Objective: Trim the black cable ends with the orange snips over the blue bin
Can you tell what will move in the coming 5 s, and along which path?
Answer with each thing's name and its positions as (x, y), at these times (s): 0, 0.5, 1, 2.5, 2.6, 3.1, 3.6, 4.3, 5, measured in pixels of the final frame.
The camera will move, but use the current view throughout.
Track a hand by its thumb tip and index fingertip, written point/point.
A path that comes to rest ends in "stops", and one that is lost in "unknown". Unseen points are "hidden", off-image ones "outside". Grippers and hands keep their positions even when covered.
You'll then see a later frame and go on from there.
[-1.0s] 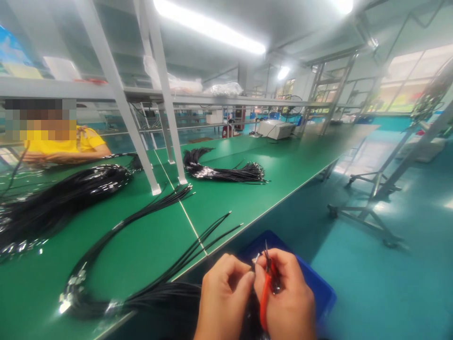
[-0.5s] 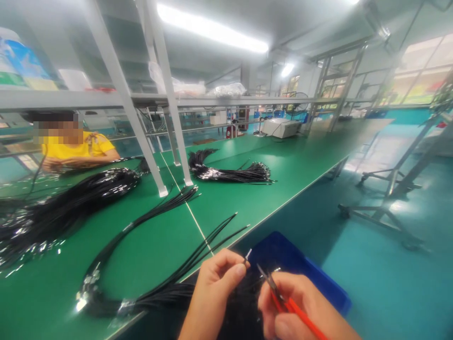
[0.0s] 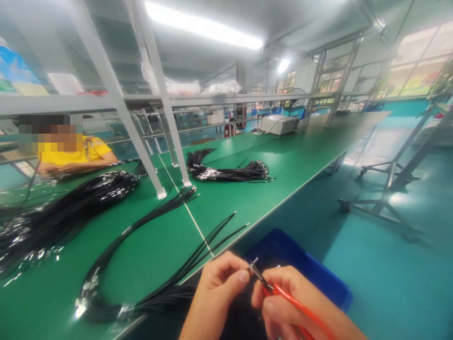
orange-handled snips: (279, 294) (279, 299) (275, 290) (328, 264) (316, 265) (306, 274) (298, 275) (284, 278) (285, 277)
black cable: (231, 235) (231, 235) (231, 235) (230, 237) (229, 236) (263, 258) (265, 271) (257, 273) (260, 272)
left hand: (252, 272)/(251, 281) (245, 263)/(245, 276) (250, 266)/(251, 279) (225, 245)/(229, 244) (222, 248)/(224, 242) (263, 258)/(267, 264) (264, 272)/(265, 280) (259, 265)/(260, 276) (262, 263)/(257, 269)
right hand: (261, 305)/(255, 305) (265, 320)/(261, 314) (265, 295)/(261, 306) (309, 249)/(306, 250) (298, 250)/(296, 250) (282, 252)/(285, 250) (272, 260)/(280, 255) (261, 267)/(266, 263) (264, 266)/(264, 261)

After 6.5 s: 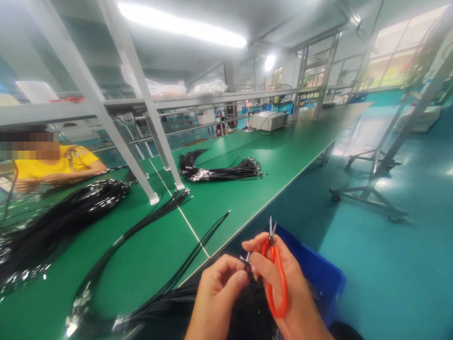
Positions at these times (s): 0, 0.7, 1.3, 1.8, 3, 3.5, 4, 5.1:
orange-handled snips: (273, 263) (265, 277) (255, 295) (255, 287) (275, 282) (272, 275) (274, 271) (268, 283)
black cable: (246, 265) (243, 262) (228, 257) (236, 259) (245, 258) (247, 268) stops
left hand: (249, 269)/(246, 277) (245, 265)/(243, 274) (232, 258)/(232, 262) (239, 262)/(240, 265) (243, 261)/(246, 260) (250, 269)/(250, 278) (252, 270)/(248, 279) (250, 271)/(251, 282)
right hand: (251, 249)/(256, 244) (250, 256)/(249, 256) (227, 296)/(235, 308) (225, 283)/(237, 292) (250, 281)/(259, 273) (251, 263)/(256, 261) (251, 257)/(255, 255) (254, 264)/(254, 262)

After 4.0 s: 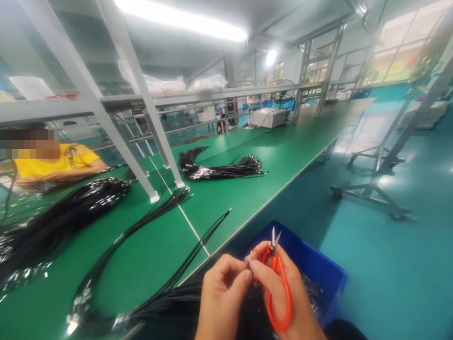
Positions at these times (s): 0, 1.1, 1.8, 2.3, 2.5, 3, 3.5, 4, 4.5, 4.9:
orange-handled snips: (275, 271) (269, 282) (270, 292) (269, 293) (282, 295) (298, 277) (314, 261) (310, 258) (295, 261) (296, 266)
black cable: (248, 265) (250, 265) (240, 265) (240, 263) (240, 264) (258, 267) (270, 264) hidden hidden hidden
black cable: (213, 228) (213, 228) (213, 228) (213, 228) (213, 228) (213, 228) (213, 228) (211, 229) (226, 217) (262, 251)
left hand: (252, 269)/(249, 278) (251, 270)/(251, 280) (242, 268)/(241, 276) (242, 267)/(240, 274) (244, 269)/(240, 273) (252, 268)/(260, 274) (263, 264)/(270, 272) (210, 244)/(208, 239) (218, 225)/(218, 216) (254, 253)/(258, 259)
right hand: (252, 256)/(256, 254) (255, 263)/(255, 261) (262, 308)/(251, 312) (253, 305)/(255, 307) (261, 314)/(260, 298) (277, 275)/(275, 271) (285, 250)/(291, 246) (286, 246)/(288, 242) (274, 246)/(276, 245) (270, 250)/(275, 243)

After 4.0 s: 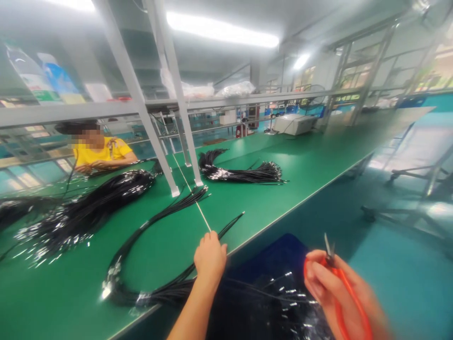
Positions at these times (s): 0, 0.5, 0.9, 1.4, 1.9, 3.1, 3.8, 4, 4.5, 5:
orange-handled snips: (334, 280) (315, 279) (316, 285) (321, 283) (313, 290) (297, 286) (296, 283) (296, 282) (289, 283) (276, 286)
black cable: (226, 230) (244, 220) (286, 260) (294, 283) (294, 282) (273, 270) (270, 265) (276, 271) (270, 269) (270, 267)
left hand: (222, 244)/(220, 239) (233, 227)/(233, 218) (269, 261)/(273, 269) (275, 284)/(274, 294) (274, 286)/(274, 296) (257, 267)/(265, 263) (248, 262)/(258, 263) (264, 278)/(268, 280) (261, 273)/(259, 283) (263, 275)/(262, 283)
right hand: (306, 261)/(308, 257) (293, 258)/(294, 258) (288, 262)/(293, 256) (295, 261)/(298, 256) (284, 265)/(290, 266) (275, 266)/(281, 264) (274, 263)/(280, 263) (274, 264)/(279, 263) (267, 262)/(273, 261) (268, 266)/(264, 265)

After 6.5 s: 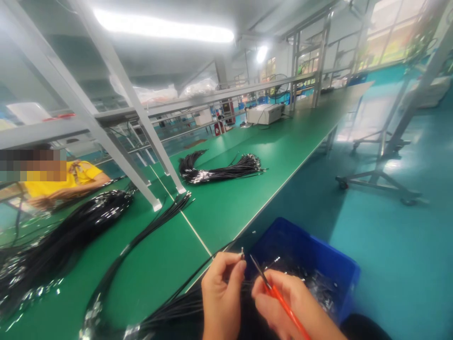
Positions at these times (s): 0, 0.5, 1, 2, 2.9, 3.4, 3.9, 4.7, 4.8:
orange-handled snips: (275, 293) (269, 291) (286, 278) (280, 265) (281, 267) (284, 296) (278, 288) (284, 287) (282, 287)
black cable: (242, 259) (246, 262) (250, 259) (257, 265) (263, 265) (249, 264) (252, 269) (237, 262) (237, 263)
left hand: (243, 260)/(246, 263) (246, 264)/(250, 269) (250, 262)/(252, 264) (256, 271)/(254, 279) (259, 267)/(264, 285) (252, 270)/(247, 275) (255, 274)/(249, 280) (241, 265)/(241, 273) (240, 266)/(240, 275)
right hand: (245, 297)/(257, 302) (244, 290)/(252, 300) (258, 272)/(266, 270) (261, 259)/(267, 247) (267, 260)/(269, 248) (285, 304)/(267, 310) (271, 280)/(266, 301) (274, 295)/(263, 290) (273, 296)/(262, 290)

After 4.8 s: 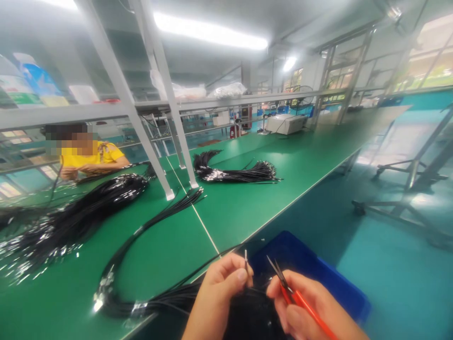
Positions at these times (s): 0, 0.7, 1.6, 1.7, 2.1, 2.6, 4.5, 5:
orange-handled snips: (293, 297) (294, 281) (298, 284) (301, 285) (301, 285) (308, 288) (289, 300) (290, 312)
black cable: (246, 264) (268, 283) (273, 281) (273, 282) (274, 283) (271, 278) (257, 272) (255, 269)
left hand: (250, 268)/(248, 277) (273, 285)/(268, 295) (270, 284)/(271, 299) (272, 285)/(271, 300) (268, 287)/(275, 301) (267, 281)/(269, 294) (259, 275)/(255, 284) (257, 271)/(255, 278)
right hand: (285, 304)/(269, 297) (266, 265)/(269, 257) (272, 273)/(275, 263) (274, 272)/(276, 260) (273, 270)/(279, 268) (278, 273)/(285, 264) (279, 308)/(269, 314) (272, 325)/(277, 329)

